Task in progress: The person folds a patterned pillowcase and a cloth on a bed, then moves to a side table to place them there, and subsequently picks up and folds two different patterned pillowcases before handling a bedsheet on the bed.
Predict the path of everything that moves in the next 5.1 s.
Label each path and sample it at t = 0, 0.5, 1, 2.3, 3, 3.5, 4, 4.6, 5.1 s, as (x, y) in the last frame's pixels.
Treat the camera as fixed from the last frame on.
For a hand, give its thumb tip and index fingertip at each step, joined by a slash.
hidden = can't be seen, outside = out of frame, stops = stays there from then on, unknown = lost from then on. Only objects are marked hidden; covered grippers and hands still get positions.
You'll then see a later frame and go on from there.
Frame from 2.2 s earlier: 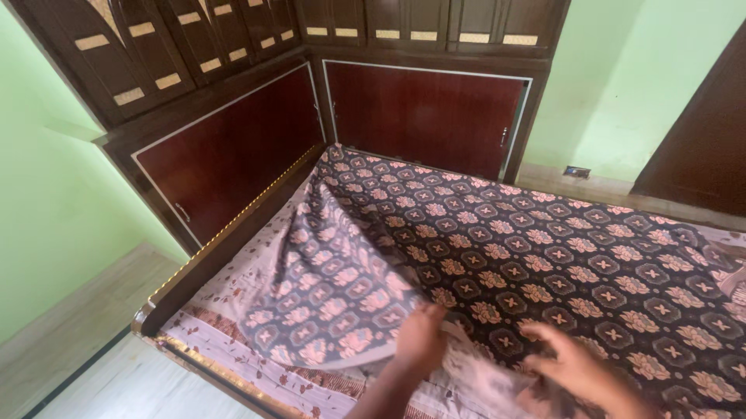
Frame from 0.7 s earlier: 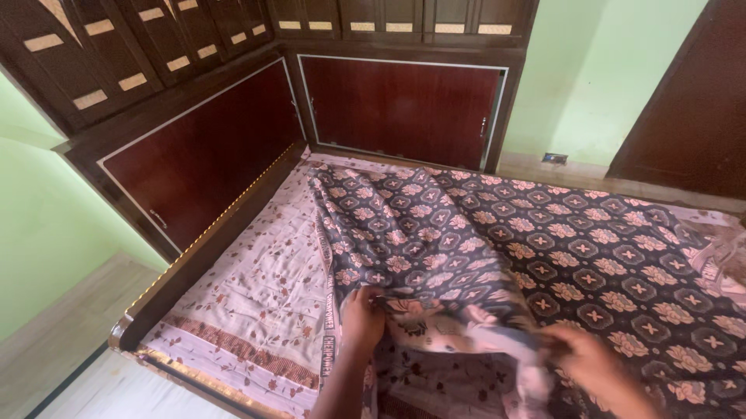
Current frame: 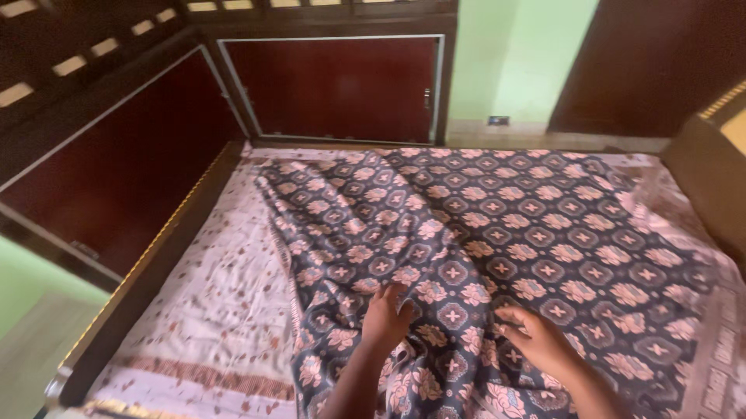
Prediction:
dark floral patterned bedsheet: (466, 268) (486, 255) (486, 255) (472, 236) (452, 225) (462, 253) (456, 286) (476, 298) (450, 295)
left hand: (408, 304)/(404, 288) (483, 295)/(481, 278) (542, 290)/(541, 275) (612, 302)/(607, 286) (568, 319)/(563, 308) (658, 340)/(647, 322) (483, 306)/(467, 313) (513, 283)/(515, 285) (520, 290)/(508, 274)
right hand: (503, 329)/(501, 315) (576, 336)/(576, 323) (624, 316)/(626, 308) (588, 335)/(590, 329) (603, 340)/(587, 332) (593, 322)/(577, 319) (695, 313)/(681, 297) outside (630, 331)/(642, 317)

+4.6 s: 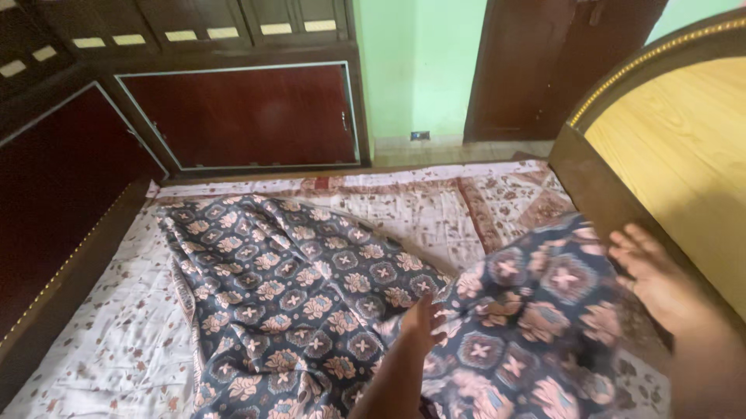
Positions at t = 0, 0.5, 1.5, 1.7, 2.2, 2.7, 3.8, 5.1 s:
dark floral patterned bedsheet: (385, 320) (365, 326) (370, 312) (383, 315) (387, 341) (356, 292) (347, 356) (359, 360)
left hand: (428, 295)/(432, 297) (433, 301)/(422, 288) (433, 332)/(427, 313) (430, 353)/(424, 331) (482, 395)/(474, 374) (497, 361)/(478, 315) (528, 284)/(527, 289) (486, 299)/(483, 300)
right hand: (623, 253)/(624, 231) (530, 319)/(538, 304) (540, 370)/(548, 370) (564, 404)/(570, 410) outside (520, 283)/(518, 282) (521, 286)/(525, 252) (597, 273)/(588, 259)

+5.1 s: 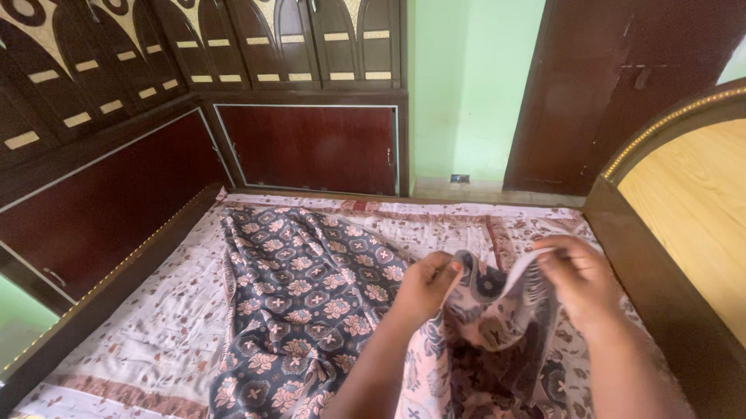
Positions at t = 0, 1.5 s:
dark floral patterned bedsheet: (367, 314) (395, 326)
left hand: (459, 265)/(460, 270) (414, 246)/(414, 249)
right hand: (546, 257)/(540, 247) (598, 239)/(601, 233)

